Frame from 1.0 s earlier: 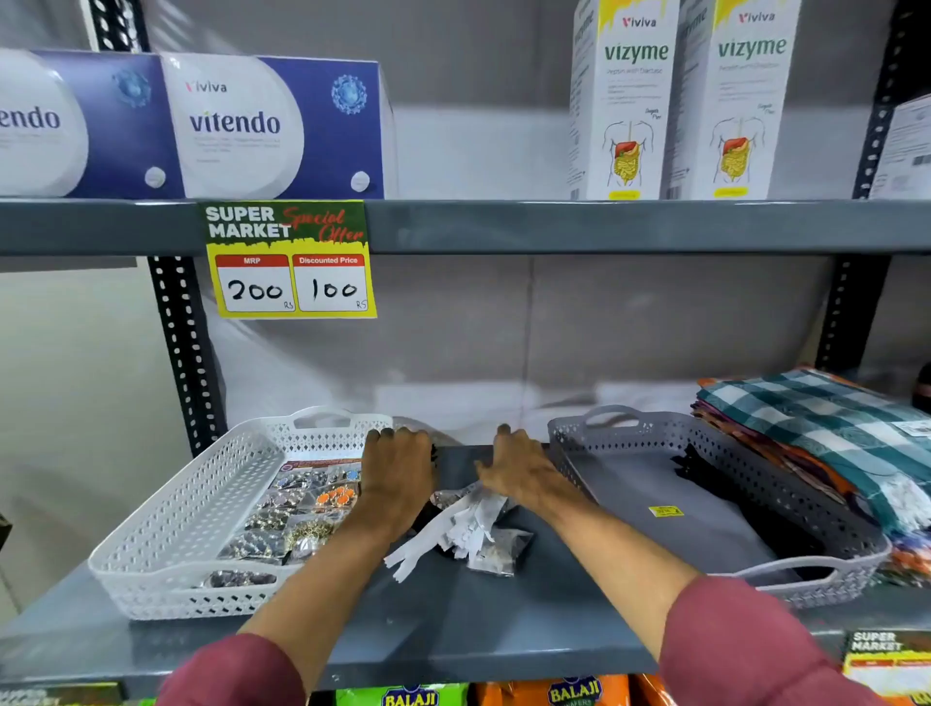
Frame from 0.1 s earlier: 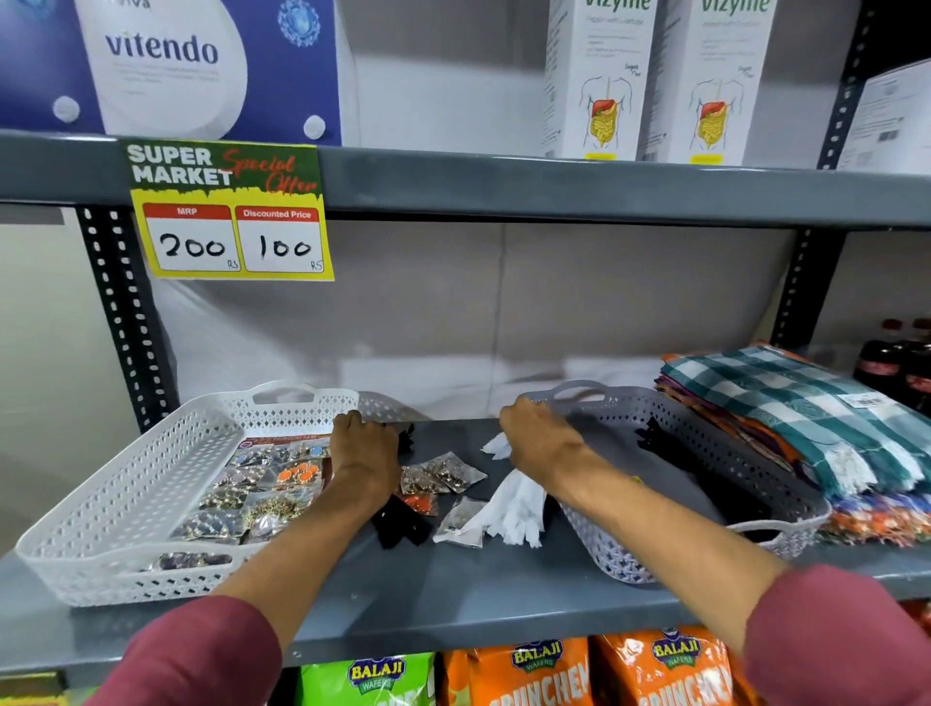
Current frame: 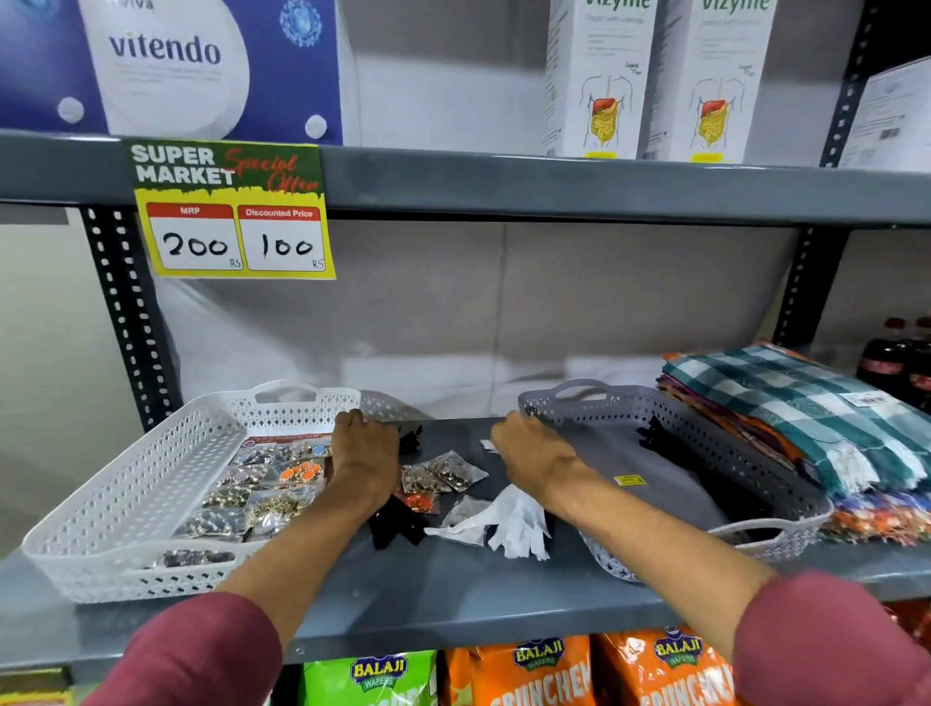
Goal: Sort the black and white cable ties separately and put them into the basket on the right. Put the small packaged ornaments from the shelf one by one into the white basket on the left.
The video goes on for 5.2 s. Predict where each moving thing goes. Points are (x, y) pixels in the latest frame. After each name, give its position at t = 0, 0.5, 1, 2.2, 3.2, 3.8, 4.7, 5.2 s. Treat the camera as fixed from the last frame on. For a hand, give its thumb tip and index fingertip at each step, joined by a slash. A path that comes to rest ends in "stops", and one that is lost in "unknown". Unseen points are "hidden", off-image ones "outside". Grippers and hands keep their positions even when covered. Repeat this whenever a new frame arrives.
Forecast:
bundle of white ties: (512, 509) (532, 520) (525, 528) stops
bundle of black ties: (396, 509) (404, 469) (538, 502) (500, 528) stops
clear packet of copper-toned ornaments: (465, 517) (465, 517) hidden (450, 517) (374, 520) (374, 520) (371, 525) (397, 475)
clear packet of silver ornaments: (455, 472) (455, 472) (455, 472) hidden (451, 471) (436, 465) hidden hidden
left hand: (382, 461)/(373, 438) (394, 437)/(382, 415) (525, 476)/(509, 474) (383, 462)/(389, 458) (381, 440)/(387, 439) (365, 445)/(370, 445) (378, 503)/(399, 507) (392, 454)/(393, 449)
right hand: (534, 452)/(513, 445) (531, 482)/(522, 485) (523, 399)/(519, 409) (444, 521)/(445, 499) (455, 461)/(458, 455) (435, 447)/(439, 434) (414, 446)/(407, 459) (415, 412)/(404, 404)

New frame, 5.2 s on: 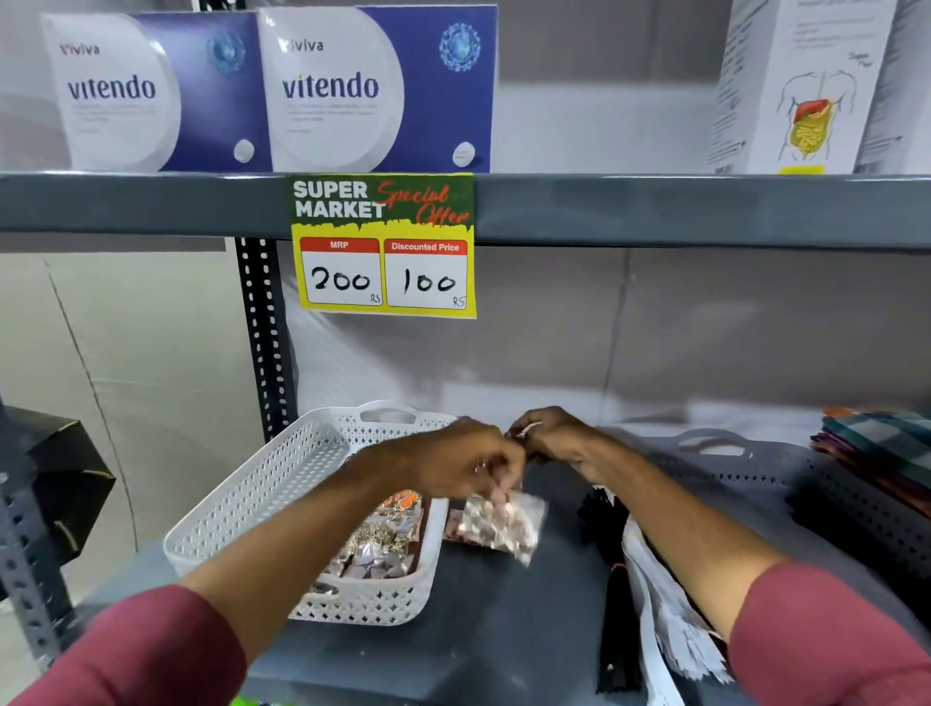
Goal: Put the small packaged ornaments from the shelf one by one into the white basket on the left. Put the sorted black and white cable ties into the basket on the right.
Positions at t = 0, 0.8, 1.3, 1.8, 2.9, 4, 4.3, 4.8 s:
bundle of white ties: (662, 600) (662, 600) (662, 600) (662, 600) hidden (665, 599) (651, 599) (746, 512)
bundle of black ties: (617, 590) (617, 590) (617, 590) (617, 590) hidden (613, 601) (594, 599) (565, 560)
clear packet of copper-toned ornaments: (503, 524) (351, 463) hidden hidden hidden hidden hidden hidden
clear packet of gold ornaments: (490, 517) (490, 517) (490, 517) (527, 518) (390, 482) (399, 495) stops
clear packet of orange ornaments: (460, 527) (460, 527) (460, 527) (474, 539) (339, 480) (343, 492) stops
left hand: (499, 500)/(500, 495) (333, 462)/(332, 461) (483, 492)/(498, 503) (475, 538)/(492, 519) (325, 470)/(319, 469) (632, 569)/(625, 555) (628, 563)/(614, 554) (589, 510)/(579, 519)
right hand: (519, 451)/(508, 441) (422, 469)/(423, 434) (514, 468)/(516, 477) (543, 516)/(533, 492) (419, 478)/(416, 464) (637, 539)/(647, 554) (618, 544)/(615, 540) (728, 451)/(750, 463)

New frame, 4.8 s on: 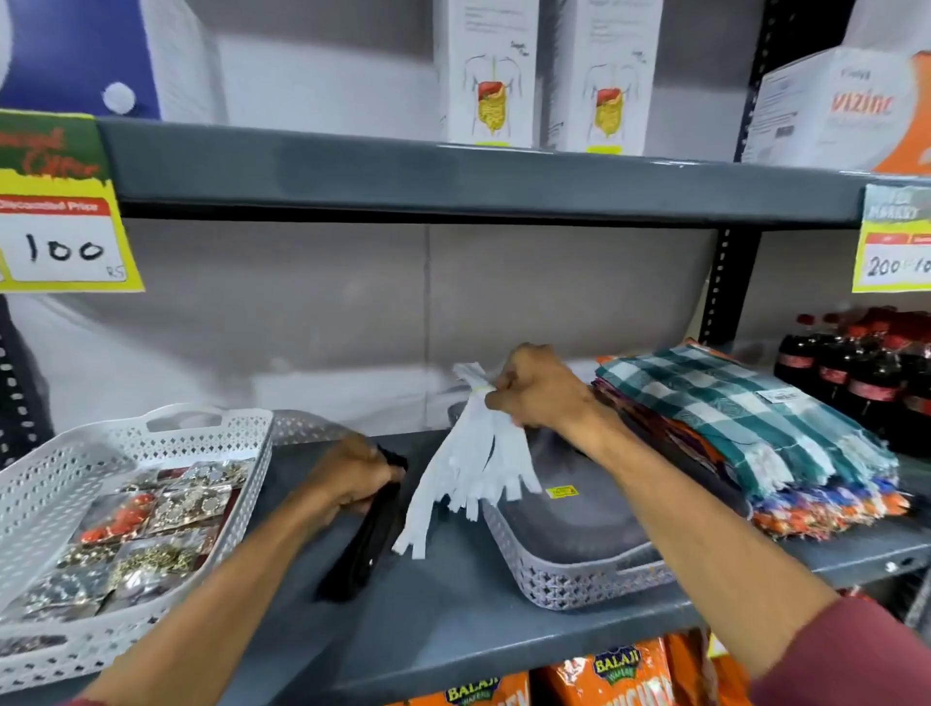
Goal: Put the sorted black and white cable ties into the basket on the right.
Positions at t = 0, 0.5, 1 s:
bundle of white ties: (477, 451) (613, 480) (596, 507)
bundle of black ties: (367, 531) (470, 453) (536, 506)
left hand: (397, 478)/(385, 489) (486, 407)/(477, 415) (539, 466)/(528, 455)
right hand: (500, 402)/(516, 410) (592, 431)/(609, 427) (580, 480)/(588, 471)

